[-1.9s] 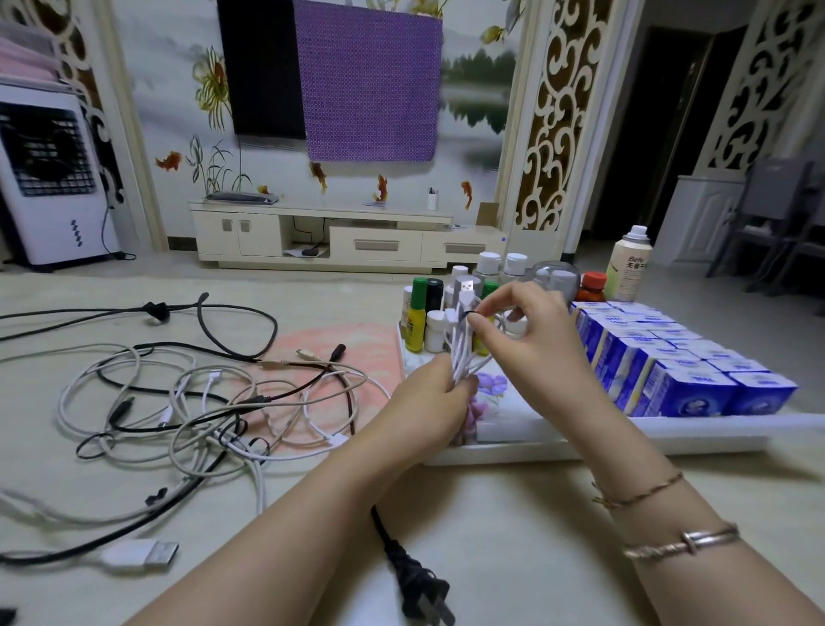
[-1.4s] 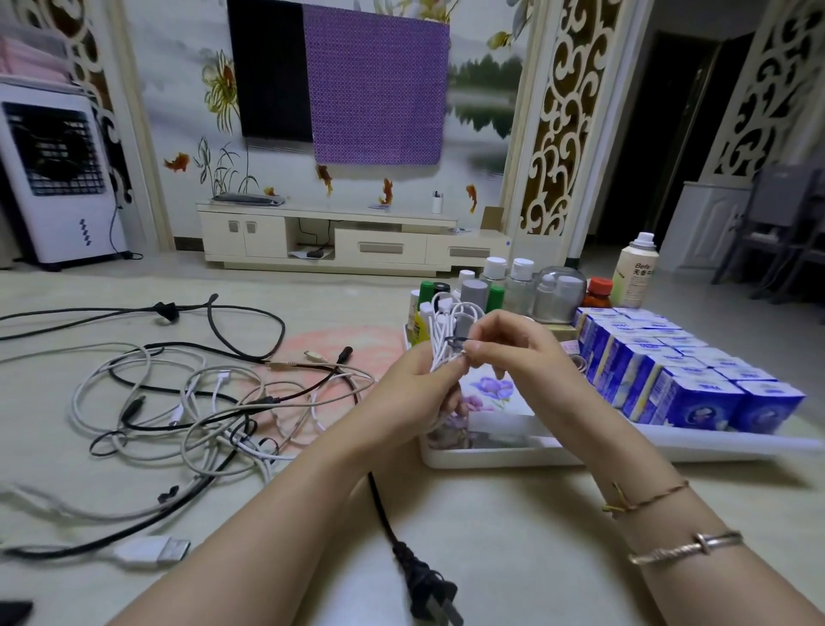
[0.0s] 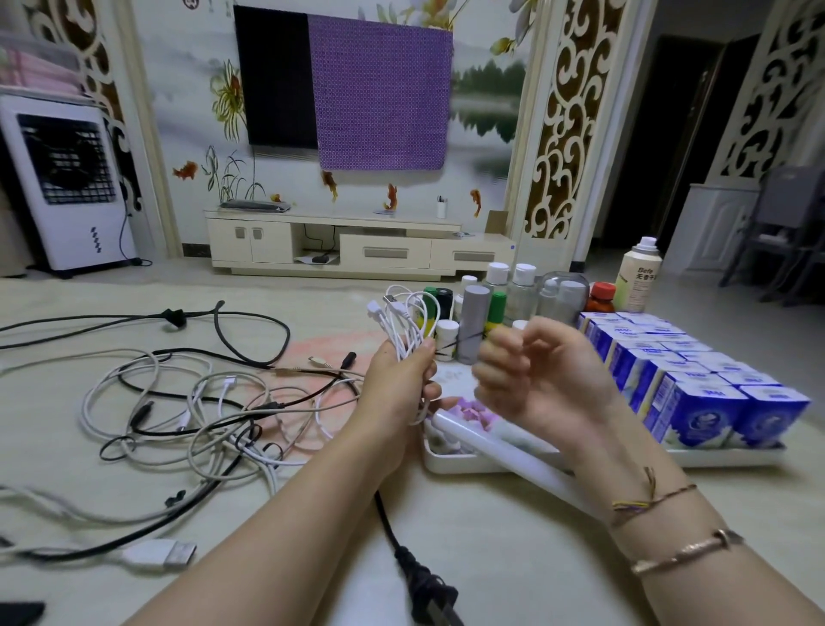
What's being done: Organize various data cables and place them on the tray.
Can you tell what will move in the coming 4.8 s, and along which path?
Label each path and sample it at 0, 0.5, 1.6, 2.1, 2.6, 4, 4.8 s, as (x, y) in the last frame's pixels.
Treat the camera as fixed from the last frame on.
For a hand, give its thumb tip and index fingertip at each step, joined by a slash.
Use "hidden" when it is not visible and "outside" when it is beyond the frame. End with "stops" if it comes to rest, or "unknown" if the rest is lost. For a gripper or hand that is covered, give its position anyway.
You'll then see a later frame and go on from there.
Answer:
white cable bundle with black tie: (407, 336) (482, 341) (491, 385) (470, 351) (459, 359) (456, 379) (405, 361)
long white light tube: (567, 488) (621, 482) (610, 488) (588, 464) (617, 409) (588, 446) (565, 458)
beige braided USB cable: (258, 421) (258, 421) (258, 421) (258, 421) (258, 421) (258, 421) (278, 396)
left hand: (432, 338)/(431, 348) (480, 365)/(494, 368) (485, 392)/(462, 385) (469, 360)/(460, 346) (462, 372)/(447, 379) (463, 407)/(445, 359) (234, 390)/(264, 369)
right hand: (498, 345)/(500, 348) (528, 276)/(466, 315) (471, 383)/(492, 360) (529, 411)/(526, 379) (579, 426)/(556, 412) (601, 430)/(592, 447) (372, 396)/(339, 409)

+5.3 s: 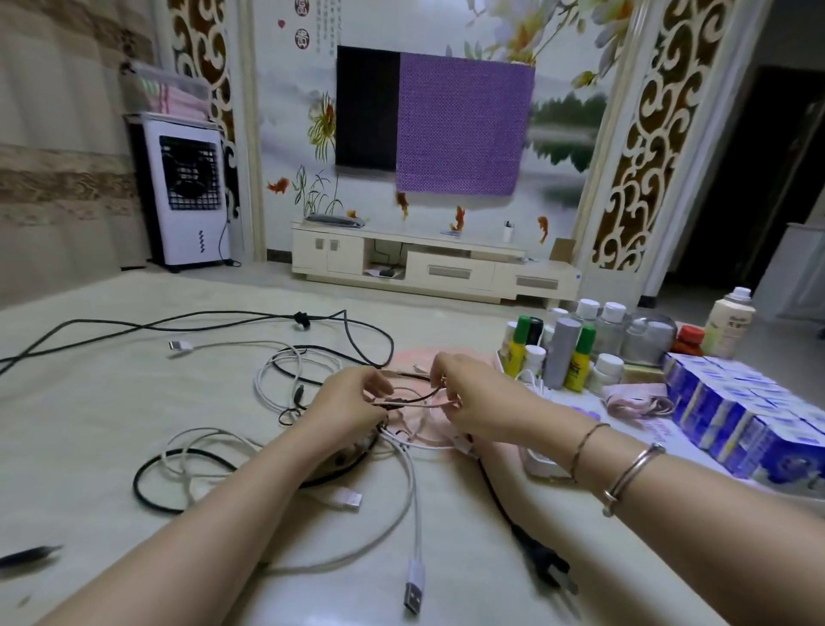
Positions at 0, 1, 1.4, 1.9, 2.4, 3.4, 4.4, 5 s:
beige braided USB cable: (406, 394) (415, 329) (351, 314) (334, 322) (344, 310) (367, 325) (392, 325) (364, 315)
short black cable: (391, 405) (395, 397) (390, 402) (392, 404) (401, 371) (431, 394) stops
left hand: (388, 410)/(394, 393) (430, 356)/(410, 298) (367, 279)/(367, 302) (345, 273)/(343, 292) (367, 272)/(357, 293) (407, 325)/(391, 332) (432, 353)/(414, 355) (384, 305)/(389, 323)
right hand: (449, 404)/(433, 384) (438, 325)/(428, 323) (383, 401)/(381, 393) (348, 425)/(353, 413) (398, 353)/(401, 361) (425, 310)/(420, 325) (429, 273)/(428, 279) (396, 348)/(386, 360)

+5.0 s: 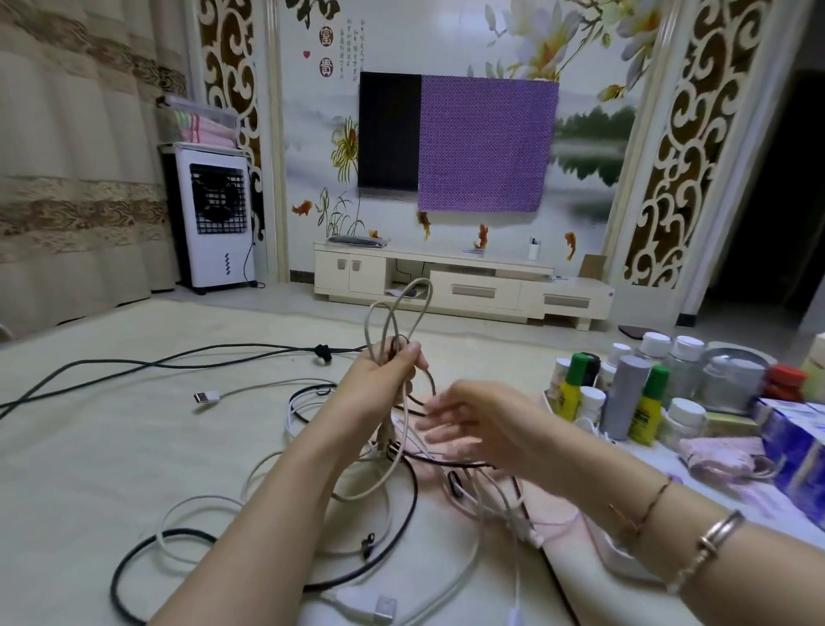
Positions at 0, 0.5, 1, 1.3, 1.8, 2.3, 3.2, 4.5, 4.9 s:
beige braided USB cable: (393, 355) (362, 341) (328, 342) (326, 340) (398, 376) (410, 376) (413, 369) (422, 395) (425, 406)
left hand: (416, 345)/(424, 368) (374, 318)/(385, 335) (329, 312)/(342, 323) (335, 317)/(346, 330) (428, 362)/(414, 386) (439, 382)/(438, 396) (434, 375)/(448, 389) (458, 407)/(447, 431) (459, 423)/(444, 440)
right hand: (432, 399)/(420, 414) (440, 424)/(439, 432) (468, 392)/(461, 384) (455, 427)/(439, 441) (459, 386)/(446, 394) (449, 350)/(439, 349) (454, 344)/(457, 356) (446, 382)/(441, 399) (445, 415)/(448, 415)

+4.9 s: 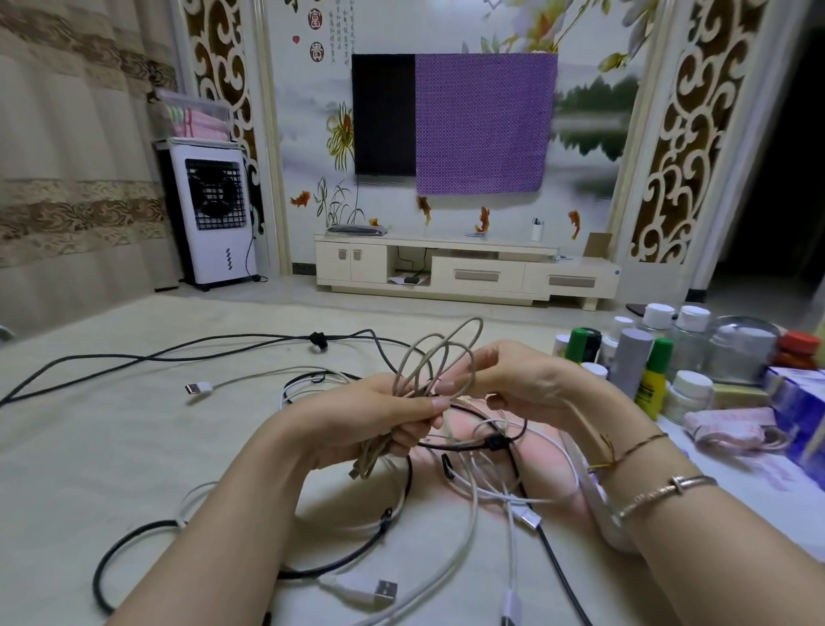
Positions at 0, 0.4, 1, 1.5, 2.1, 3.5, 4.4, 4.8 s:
beige braided USB cable: (415, 387) (375, 338) (378, 328) (382, 324) (418, 365) (391, 347) (358, 348) (408, 338)
left hand: (450, 404)/(434, 422) (401, 329)/(380, 357) (388, 313)/(392, 349) (397, 313)/(396, 354) (444, 371)/(424, 401) (423, 332)/(410, 357) (386, 346)/(381, 352) (436, 334)/(437, 357)
right hand: (438, 396)/(439, 396) (447, 343)/(447, 341) (465, 313)/(483, 349) (473, 315)/(473, 369) (480, 316)/(447, 299) (451, 309)/(394, 344) (445, 342)/(414, 324) (459, 314)/(453, 334)

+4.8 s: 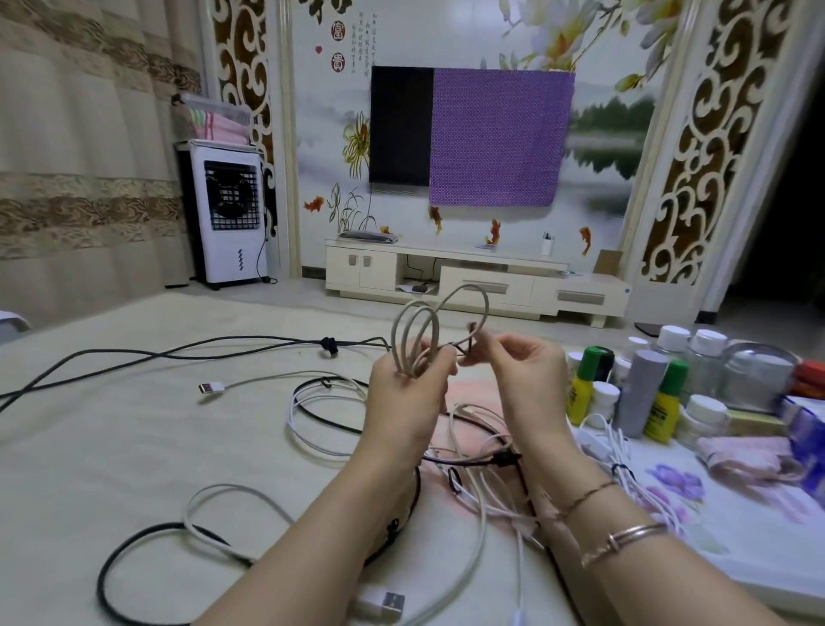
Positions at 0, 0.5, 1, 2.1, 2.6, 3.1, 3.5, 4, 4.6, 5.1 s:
beige braided USB cable: (423, 348) (416, 363) (422, 386) (433, 416) (435, 406) (443, 406) (525, 356) (675, 372) (744, 414) (747, 462)
left hand: (451, 345)/(451, 369) (449, 348)/(450, 368) (461, 404)/(446, 445) (443, 439)/(420, 467) (453, 423)/(433, 405) (435, 414)/(422, 405) (540, 372)/(513, 362) (752, 405)/(742, 417) (766, 436)/(768, 445) (771, 461)/(759, 459)
right hand: (474, 327)/(467, 346) (467, 296)/(433, 340) (483, 312)/(438, 332) (427, 411)/(432, 403) (449, 399)/(455, 402) (468, 389)/(461, 403) (549, 352)/(549, 359) (720, 408)/(726, 415) outside outside/(772, 487)

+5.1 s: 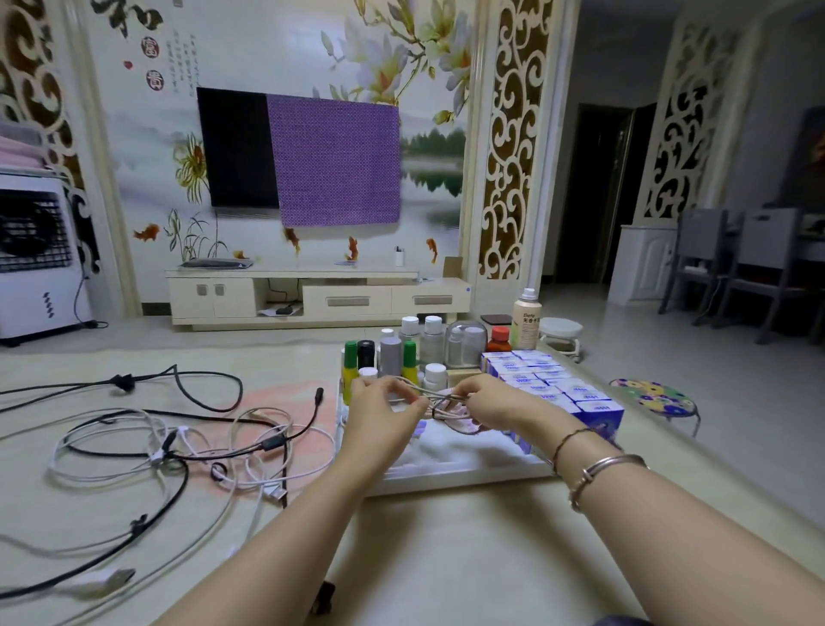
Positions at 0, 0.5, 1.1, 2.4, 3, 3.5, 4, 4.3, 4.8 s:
beige braided USB cable: (438, 403) (422, 435) (443, 436) stops
short black cable: (266, 444) (266, 444) (222, 456) (226, 337) (445, 339) (416, 390) (426, 379) (431, 409) (461, 424)
left hand: (426, 397)/(419, 397) (366, 412)/(375, 396) (108, 449)/(146, 425) (186, 350)/(196, 353) (391, 394)/(392, 418) (353, 409)/(348, 441) (364, 395)/(365, 401) (366, 402)/(372, 415) (194, 460)/(211, 459)
right hand: (478, 404)/(447, 415) (447, 401)/(441, 388) (247, 425)/(226, 420) (296, 337)/(295, 334) (444, 335)/(443, 331) (433, 370)/(415, 370) (463, 392)/(456, 386) (472, 400)/(463, 388) (285, 465)/(309, 468)

